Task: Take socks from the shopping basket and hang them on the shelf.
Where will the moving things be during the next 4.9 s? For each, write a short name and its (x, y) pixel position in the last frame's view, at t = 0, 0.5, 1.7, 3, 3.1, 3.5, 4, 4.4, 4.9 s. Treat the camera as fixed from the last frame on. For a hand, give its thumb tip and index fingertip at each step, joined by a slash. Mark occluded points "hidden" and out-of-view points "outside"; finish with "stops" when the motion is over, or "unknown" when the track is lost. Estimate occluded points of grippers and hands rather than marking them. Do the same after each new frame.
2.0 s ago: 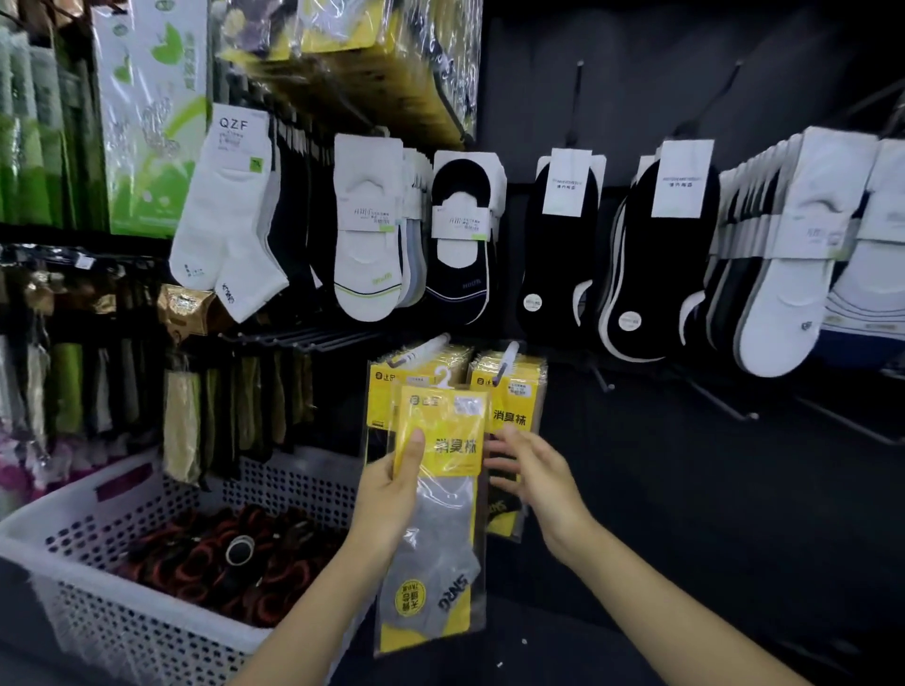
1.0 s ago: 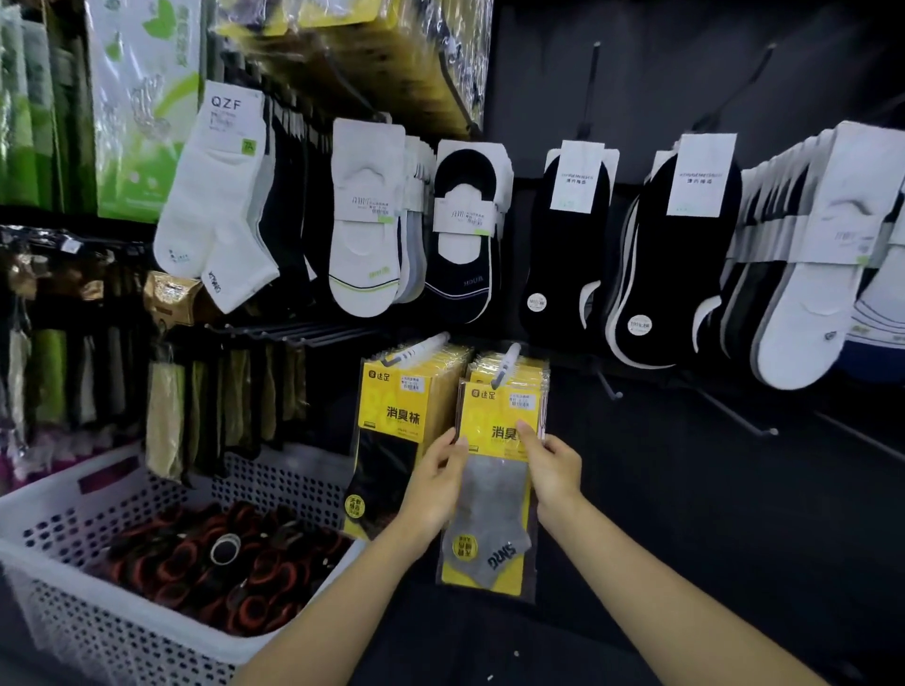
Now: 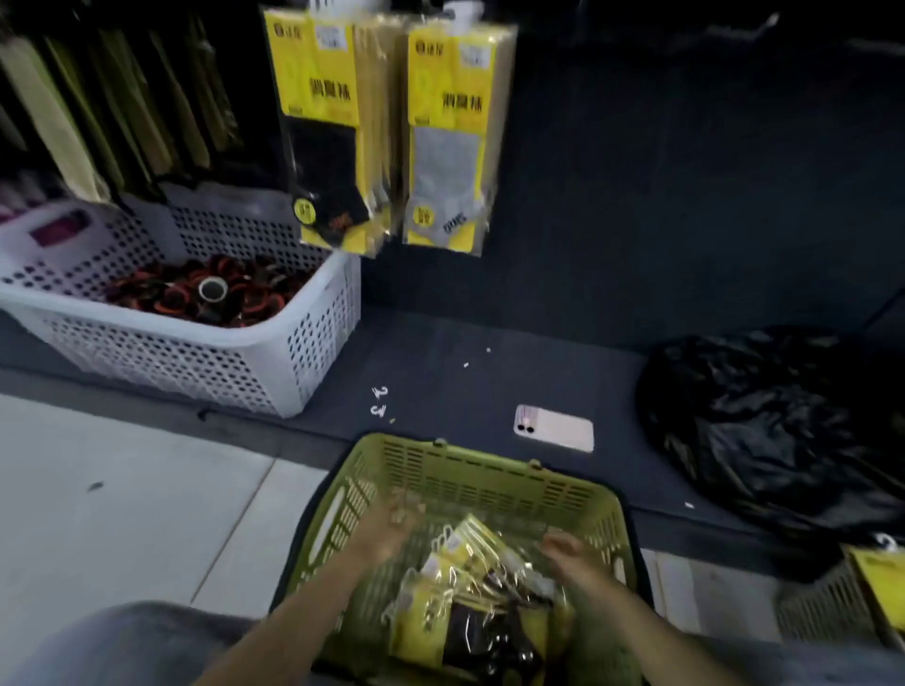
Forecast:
black socks in yellow pack: (474, 634) (473, 630) (469, 376) (434, 179) (433, 175) (441, 153) (444, 43) hidden hidden
black socks in yellow pack: hidden hidden hidden (268, 183) (266, 180) (294, 199) (380, 218) (450, 190) (441, 174)
gray socks in yellow pack: hidden hidden hidden (152, 103) (145, 96) (188, 118) (286, 122) (285, 185) (276, 194)
left hand: (421, 511)/(412, 506) (417, 598)/(405, 593) (439, 369)/(445, 365) (212, 90)/(219, 116) (212, 87)/(217, 106) (242, 102)/(258, 127) (327, 86)/(331, 108) (224, 61)/(254, 118) (224, 81)/(256, 130)
right hand: (538, 551)/(543, 547) (518, 645)/(535, 637) (545, 396)/(535, 389) (462, 91)/(459, 87) (460, 95)/(459, 97) (485, 135)/(496, 149) (406, 109)/(405, 107) (483, 91)/(472, 86) (467, 95)/(469, 115)

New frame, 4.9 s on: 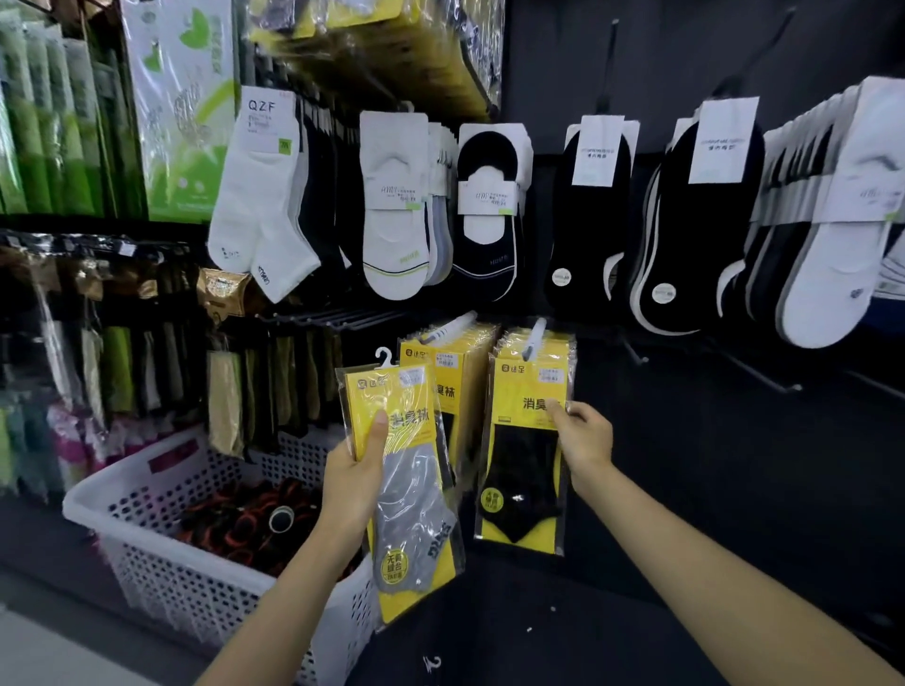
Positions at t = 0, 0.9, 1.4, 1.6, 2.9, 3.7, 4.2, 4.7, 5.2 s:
gray socks in yellow pack: (403, 491) (527, 493) (518, 464) (517, 446) hidden (511, 409) (511, 409) hidden hidden
white socks in yellow pack: hidden hidden hidden hidden hidden hidden (630, 570) (546, 491) (524, 448)
black socks in yellow pack: hidden hidden hidden hidden outside outside (536, 607) (425, 486) (399, 466)
left hand: (384, 411)/(398, 443) (500, 429)/(498, 423) (492, 420)/(481, 404) (493, 438)/(479, 425) outside outside (527, 544)/(521, 521) (415, 431)/(402, 418) (389, 412)/(376, 400)
right hand: (547, 399)/(548, 411) (562, 424)/(555, 428) (542, 404)/(543, 422) (552, 446)/(553, 458) outside outside (604, 522)/(567, 513) (570, 416)/(557, 428) (545, 389)/(536, 397)

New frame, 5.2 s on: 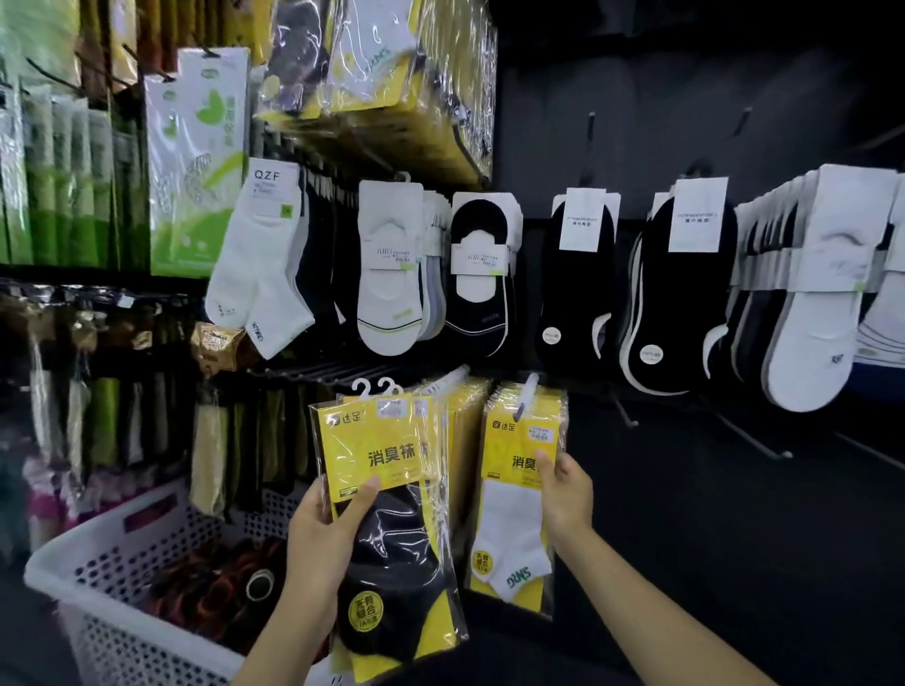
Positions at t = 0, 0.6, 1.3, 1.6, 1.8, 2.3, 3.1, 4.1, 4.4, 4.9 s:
white socks in yellow pack: (516, 512) (551, 427) hidden hidden hidden hidden hidden hidden hidden hidden
black socks in yellow pack: hidden (535, 497) (524, 547) (518, 524) (525, 517) (536, 435) hidden hidden hidden hidden
black socks in yellow pack: hidden (505, 490) (454, 504) (455, 519) (470, 531) (542, 566) (513, 517) hidden hidden hidden
black socks in yellow pack: (385, 535) (459, 558) (396, 540) (402, 554) (419, 560) (474, 571) (403, 546) (514, 539) (500, 530) (509, 516)
left hand: (376, 476)/(363, 463) (448, 497)/(437, 470) (391, 490)/(382, 471) (387, 499)/(381, 480) (400, 504)/(395, 484) (463, 517)/(457, 495) (398, 492)/(390, 477) (503, 497)/(475, 457) (497, 489)/(472, 452) (493, 531)/(467, 500)
right hand: (537, 449)/(528, 457) (527, 462)/(503, 462) (548, 469)/(534, 462) (542, 468)/(538, 471) (558, 494)/(565, 495) (552, 507)/(537, 500) (541, 472)/(547, 476) (543, 484)/(534, 487) (531, 484)/(527, 493) (550, 537)/(546, 544)

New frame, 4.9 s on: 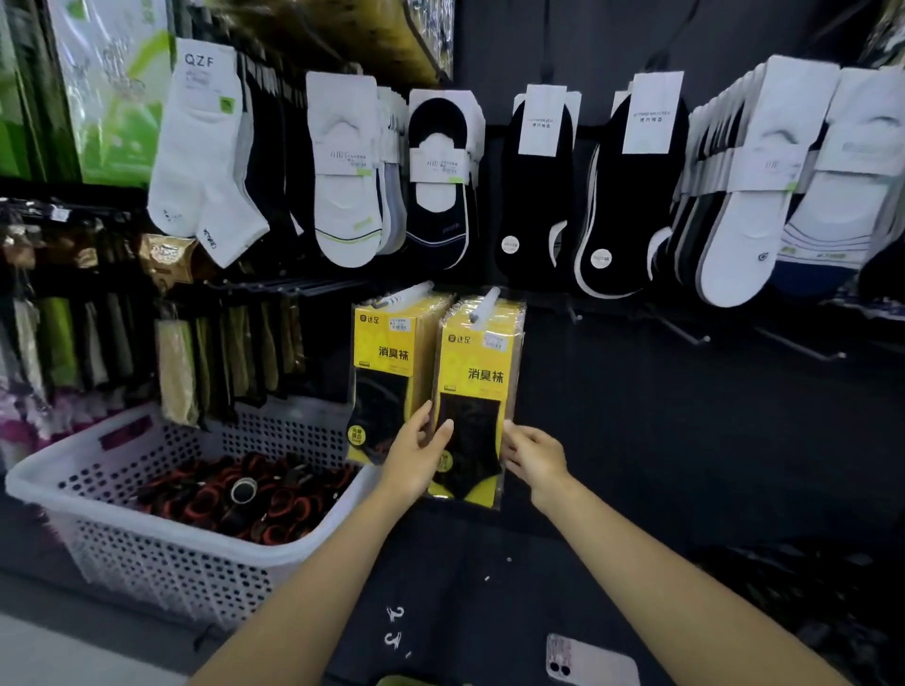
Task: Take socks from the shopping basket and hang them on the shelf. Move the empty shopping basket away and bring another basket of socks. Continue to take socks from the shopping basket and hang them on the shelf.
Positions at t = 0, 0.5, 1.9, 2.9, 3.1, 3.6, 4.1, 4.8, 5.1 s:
black socks in yellow pack: (471, 417) (463, 396) stops
left hand: (452, 419)/(429, 397) outside outside outside outside outside outside outside/(462, 666) outside/(532, 680)
right hand: (503, 423)/(500, 430) outside outside outside outside outside outside outside/(539, 647) outside/(580, 671)

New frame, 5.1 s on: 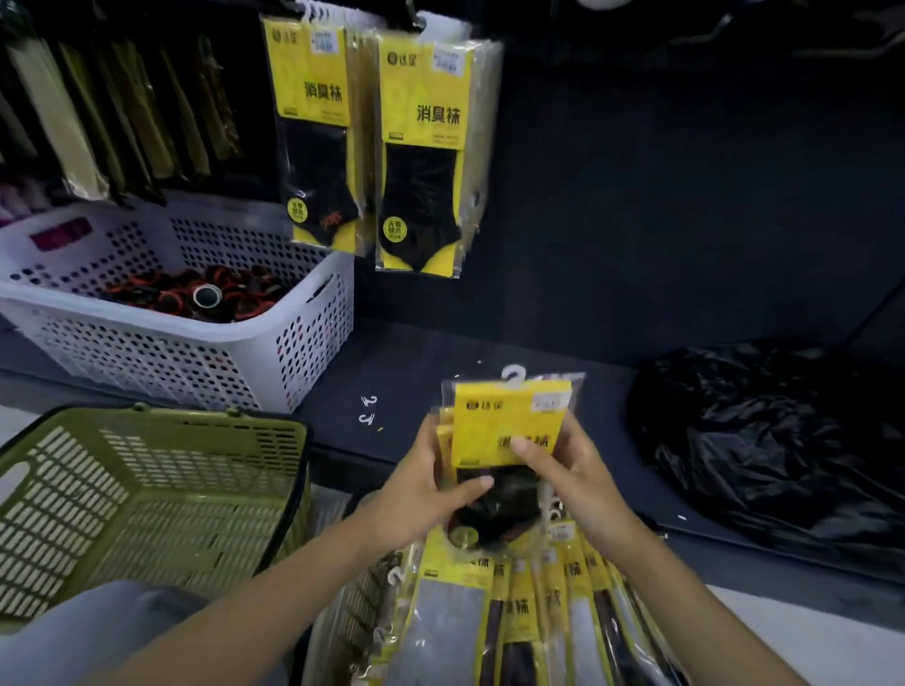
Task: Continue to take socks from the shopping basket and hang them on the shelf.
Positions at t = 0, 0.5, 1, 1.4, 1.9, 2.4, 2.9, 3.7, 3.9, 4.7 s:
black socks in yellow pack: (502, 464) (494, 350) (532, 167) (513, 127) (522, 4) (522, 4) hidden hidden hidden hidden
black socks in yellow pack: (421, 518) (399, 372) (370, 180) (327, 164) (389, 189) (456, 222) (541, 169) (541, 96) (541, 96) hidden
black socks in yellow pack: hidden hidden hidden hidden hidden (391, 209) (372, 207) (425, 228) (465, 230) (532, 183)
left hand: (486, 477)/(471, 418) (500, 331)/(495, 296) (336, 109)/(354, 151) (281, 96)/(303, 170) (361, 119)/(380, 148) (386, 125)/(413, 140) (323, 111)/(336, 146) (393, 133)/(422, 157) (436, 147)/(458, 154) (470, 212)/(476, 196)
right hand: (517, 440)/(513, 404) (544, 302)/(555, 301) (594, 106)/(581, 113) (567, 98)/(566, 128) (589, 136)/(590, 150) (506, 152)/(503, 154) (571, 71)/(562, 70) (495, 163)/(481, 178) (496, 173)/(486, 185) (565, 147)/(557, 170)

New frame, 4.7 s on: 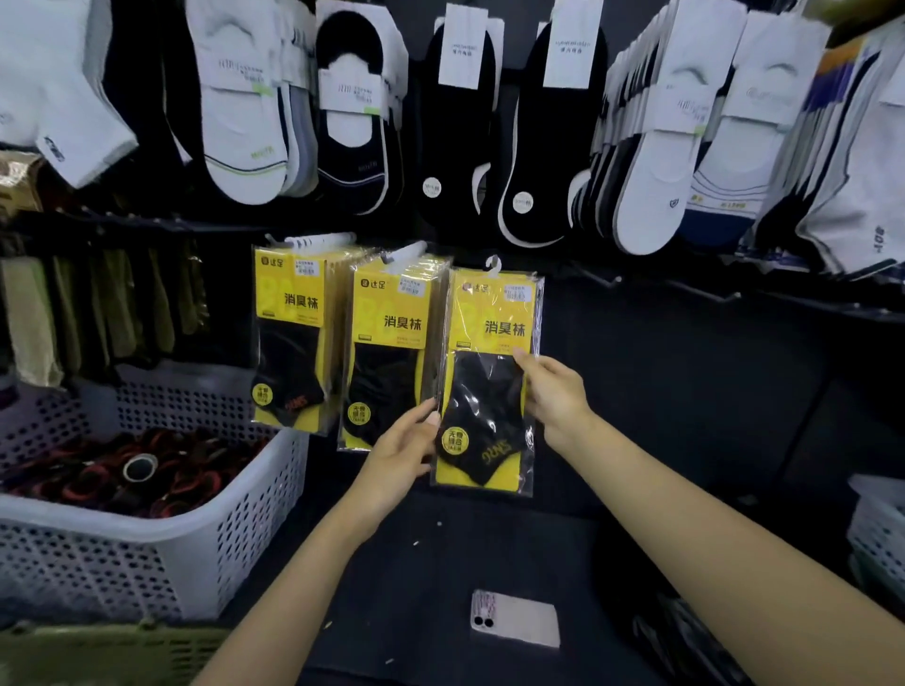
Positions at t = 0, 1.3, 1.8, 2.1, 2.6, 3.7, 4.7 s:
gray socks in yellow pack: hidden outside outside outside (464, 504) (488, 364) (490, 287)
black socks in yellow pack: hidden hidden hidden hidden (432, 397) (326, 435) (476, 438)
black socks in yellow pack: hidden hidden hidden hidden (397, 396) (249, 362) (373, 451)
left hand: (435, 412)/(439, 392) outside outside (493, 684)/(487, 633) (443, 450)/(437, 434) (293, 379)/(302, 428) (344, 389)/(371, 407)
right hand: (512, 352)/(508, 369) outside outside/(496, 673) (530, 634)/(526, 598) (501, 431)/(503, 414) (507, 318)/(512, 333) (510, 371)/(502, 377)

